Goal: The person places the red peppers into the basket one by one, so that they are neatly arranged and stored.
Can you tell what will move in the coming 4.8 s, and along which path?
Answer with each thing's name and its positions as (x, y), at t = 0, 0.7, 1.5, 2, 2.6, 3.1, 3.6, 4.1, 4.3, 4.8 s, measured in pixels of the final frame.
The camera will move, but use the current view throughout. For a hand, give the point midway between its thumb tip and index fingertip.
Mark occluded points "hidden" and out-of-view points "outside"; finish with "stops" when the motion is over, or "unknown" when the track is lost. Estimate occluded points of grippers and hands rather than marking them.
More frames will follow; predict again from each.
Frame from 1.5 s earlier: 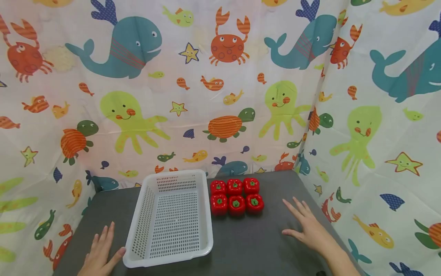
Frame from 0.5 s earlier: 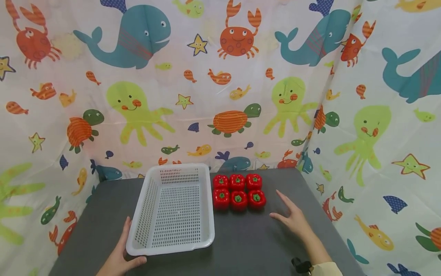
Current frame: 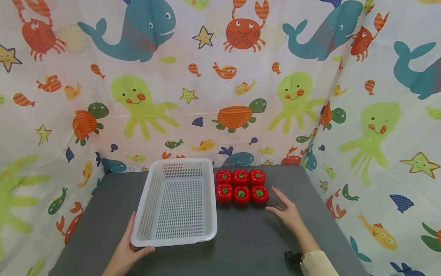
red bell pepper: (260, 195) (260, 195) (261, 195) (264, 192) (262, 182) (257, 176) (248, 171) (238, 165) (234, 161) (221, 157)
right hand: (270, 196) (261, 195) (263, 194) (265, 191) (263, 182) (258, 176) (252, 169) (242, 162) (238, 159) (225, 154)

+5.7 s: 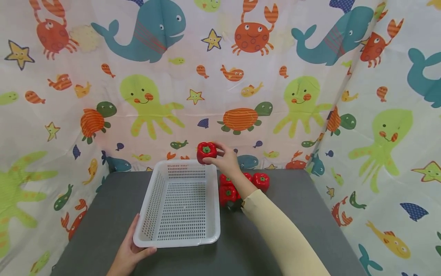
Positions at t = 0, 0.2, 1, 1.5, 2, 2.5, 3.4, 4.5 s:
red bell pepper: (207, 153) (204, 154) (189, 163) (179, 177) (177, 186) stops
right hand: (210, 149) (208, 150) (192, 160) (183, 173) (180, 183) (178, 185) (185, 172) (203, 161)

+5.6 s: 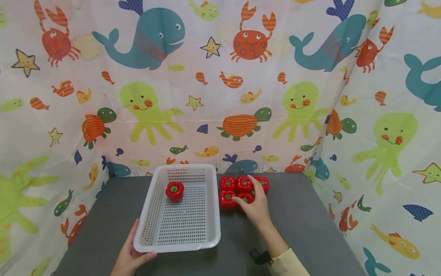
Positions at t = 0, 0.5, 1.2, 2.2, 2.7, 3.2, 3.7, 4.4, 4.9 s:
red bell pepper: (245, 201) (245, 201) (245, 202) (249, 202) (249, 194) (243, 187) (231, 172) (210, 166) (202, 167)
right hand: (241, 185) (249, 193) (247, 198) (251, 199) (251, 192) (245, 185) (233, 169) (214, 162) (205, 163)

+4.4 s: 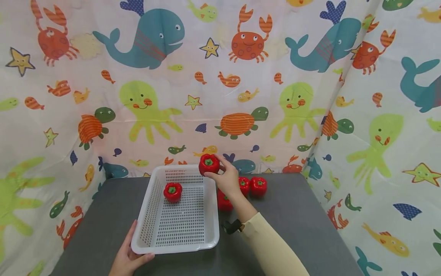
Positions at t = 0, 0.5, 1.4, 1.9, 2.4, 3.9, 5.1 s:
red bell pepper: (209, 165) (200, 167) (193, 181) (193, 188) stops
right hand: (213, 161) (204, 163) (197, 178) (196, 185) (195, 186) (203, 165) (230, 171)

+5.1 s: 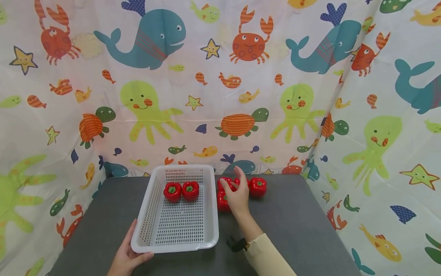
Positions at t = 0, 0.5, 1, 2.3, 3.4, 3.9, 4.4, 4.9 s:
red bell pepper: (223, 201) (223, 201) (225, 199) (227, 187) (182, 178) (172, 194) (168, 202) (168, 206)
right hand: (230, 172) (233, 186) (229, 195) (230, 184) (188, 175) (177, 188) (173, 197) (173, 201)

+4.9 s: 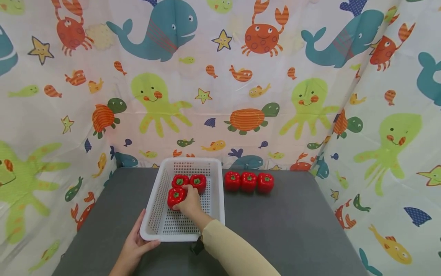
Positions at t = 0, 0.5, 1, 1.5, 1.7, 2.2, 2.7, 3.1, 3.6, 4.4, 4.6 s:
red bell pepper: (265, 182) (265, 182) (265, 182) (265, 182) (265, 182) (265, 182) (265, 182) (265, 182) (266, 182) (274, 182) (274, 177)
right hand: (181, 194) (181, 194) (184, 193) (189, 185) (198, 178) (229, 163) (266, 156) (275, 164) (270, 177) (278, 178) (280, 173)

